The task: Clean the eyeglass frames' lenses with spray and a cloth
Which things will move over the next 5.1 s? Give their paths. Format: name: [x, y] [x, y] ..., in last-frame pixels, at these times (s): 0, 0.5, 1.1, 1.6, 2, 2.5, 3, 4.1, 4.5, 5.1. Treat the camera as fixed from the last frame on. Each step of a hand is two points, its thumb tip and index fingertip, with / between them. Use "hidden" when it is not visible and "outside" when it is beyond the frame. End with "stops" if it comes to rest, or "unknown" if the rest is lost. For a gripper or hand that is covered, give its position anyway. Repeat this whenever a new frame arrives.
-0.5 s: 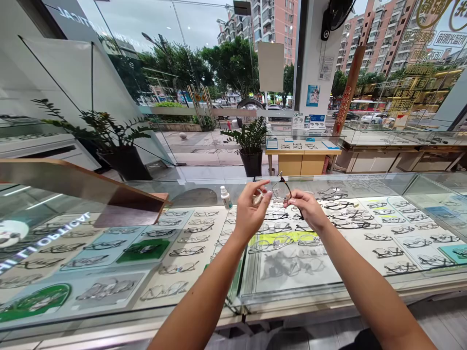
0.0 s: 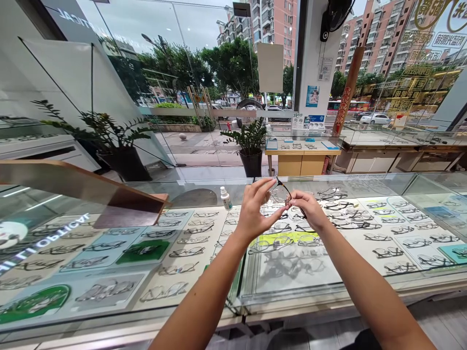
dark browline eyeglasses: [279, 193] [278, 197] [264, 177] [294, 122] [288, 127] [283, 141] [286, 146] [296, 140] stops
beige cleaning cloth: hidden hidden [226, 187] [234, 126] [228, 145] [228, 151] [241, 155] [246, 157] stops
left hand: [284, 205]/[277, 181] [284, 205]/[277, 183] [261, 181]/[233, 165] [285, 128]/[245, 103] [281, 139]/[238, 122] [277, 151]/[241, 135] [283, 154]/[252, 136] [280, 151]/[261, 134] stops
right hand: [287, 200]/[290, 206] [286, 202]/[291, 208] [307, 157]/[308, 158] unknown

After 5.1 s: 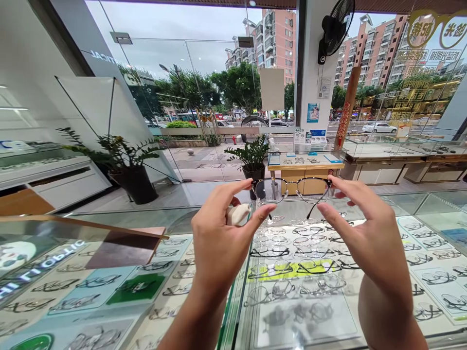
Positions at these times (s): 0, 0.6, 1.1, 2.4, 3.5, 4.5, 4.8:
dark browline eyeglasses: [291, 190] [290, 190] [290, 189] [287, 186] [285, 186] [279, 182] [283, 184]
left hand: [275, 202]/[254, 183] [277, 203]/[255, 185] [280, 205]/[255, 184] [273, 198]/[249, 180] [276, 198]/[249, 181] [272, 191]/[235, 169] [275, 194]/[237, 174]
right hand: [320, 202]/[323, 177] [321, 203]/[322, 178] [322, 201]/[321, 179] [314, 201]/[319, 174] [312, 199]/[316, 174] [320, 188]/[314, 166] [330, 181]/[315, 167]

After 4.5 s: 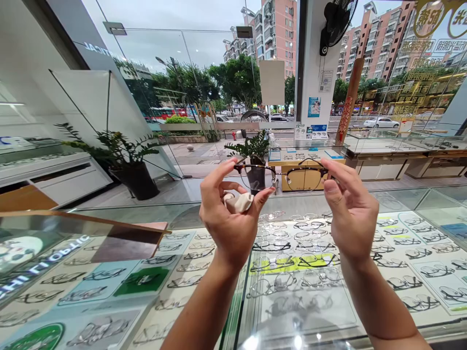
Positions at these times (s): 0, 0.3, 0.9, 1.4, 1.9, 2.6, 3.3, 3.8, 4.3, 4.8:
dark browline eyeglasses: [282, 176] [285, 179] [288, 189] [293, 198] [284, 198] [281, 199] [282, 204] [315, 217] [316, 214] [345, 238]
beige cleaning cloth: [238, 201] [242, 204] [237, 216] [235, 224] [232, 222] [223, 230] [235, 231] [273, 258] [276, 262] [287, 270]
left hand: [274, 186]/[237, 163] [278, 188]/[239, 168] [280, 202]/[237, 175] [278, 210]/[239, 176] [275, 208]/[238, 176] [278, 213]/[226, 184] [261, 204]/[233, 184] [289, 202]/[295, 209] [294, 205]/[295, 217] [316, 208]/[314, 226]
right hand: [324, 182]/[317, 160] [333, 175]/[318, 161] [343, 176]/[334, 171] [346, 184]/[334, 179] [344, 185]/[338, 179] [337, 182]/[332, 181] [341, 192]/[328, 185] [299, 224]/[296, 189] [305, 219]/[300, 199] [333, 217]/[325, 216]

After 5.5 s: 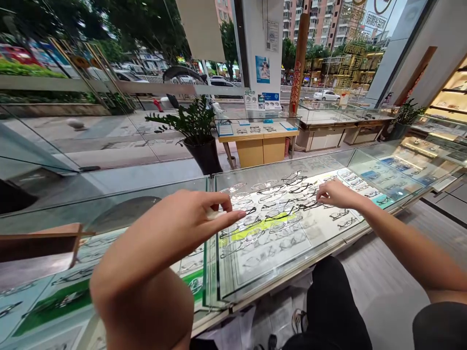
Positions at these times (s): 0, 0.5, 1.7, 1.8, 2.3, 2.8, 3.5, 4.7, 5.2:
dark browline eyeglasses: [309, 202] [312, 212] [315, 208] stops
black full-rim eyeglasses: hidden hidden [300, 193] [300, 192] [301, 183] [244, 187] [241, 196] [241, 200] [241, 188]
beige cleaning cloth: [214, 214] [210, 214] [205, 217] [205, 217] [187, 223] [202, 208] [224, 223] [208, 200] [204, 199]
left hand: [247, 212]/[225, 224] [241, 211]/[217, 226] [238, 214]/[215, 227] [238, 215]/[216, 227] [228, 205]/[214, 221] [210, 178]/[210, 190] [239, 196]/[238, 199] [219, 192]/[222, 192] [215, 190]/[212, 187]
right hand: [319, 198]/[318, 203] [319, 206]/[319, 210] [315, 200]/[311, 202] [315, 201]/[311, 203] [314, 179]/[309, 182] [251, 187]/[244, 188] [249, 198]/[237, 197] [245, 197]/[249, 201] [251, 187]/[255, 191]

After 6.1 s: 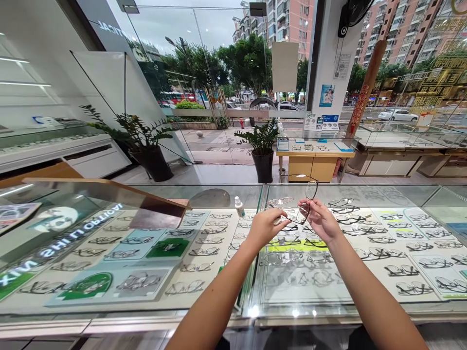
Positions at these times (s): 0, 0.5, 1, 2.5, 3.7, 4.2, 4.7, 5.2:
black full-rim eyeglasses: [306, 200] [316, 193] [317, 192] [293, 219] [304, 209] stops
beige cleaning cloth: [234, 209] [223, 209] [206, 231] [213, 240] stops
small white spray bottle: [239, 207] [239, 207] [239, 207] [275, 215] [245, 199] [241, 202] [243, 204] [245, 205]
left hand: [290, 219]/[286, 218] [213, 193]/[226, 194] [234, 216]/[231, 209] [276, 208]/[272, 229] [251, 201]/[250, 198] [246, 206]/[243, 202] [249, 207]/[245, 203] [228, 204]/[223, 192]
right hand: [310, 201]/[310, 204] [320, 196]/[319, 197] [322, 195]/[322, 196] [289, 222]/[291, 227] [300, 208]/[301, 213] stops

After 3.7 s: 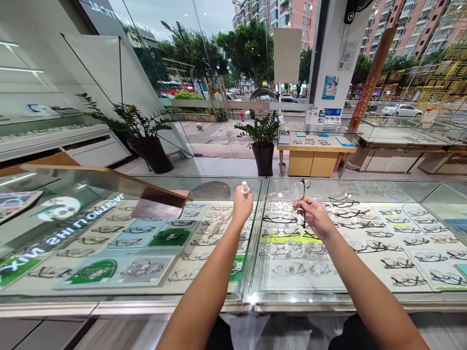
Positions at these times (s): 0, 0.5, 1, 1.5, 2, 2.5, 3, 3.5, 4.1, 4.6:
beige cleaning cloth: [216, 227] [216, 227] [216, 227] [216, 227] [227, 213] [237, 201] [286, 213] [294, 222] [297, 221] [297, 224]
left hand: [251, 193]/[250, 191] [246, 198]/[243, 195] [249, 199]/[245, 196] [228, 196]/[223, 184] [234, 213]/[229, 210] [241, 183]/[238, 184] [279, 198]/[281, 205] [291, 207]/[289, 218] [296, 211]/[296, 209] [302, 220]/[301, 214]
right hand: [300, 201]/[300, 206] [300, 200]/[301, 205] [301, 201]/[302, 206] [302, 201]/[300, 204] [303, 200]/[303, 204] [305, 199]/[303, 202] [310, 196]/[308, 200] [306, 200]/[306, 204] [300, 204]/[297, 205] [301, 203]/[300, 205]

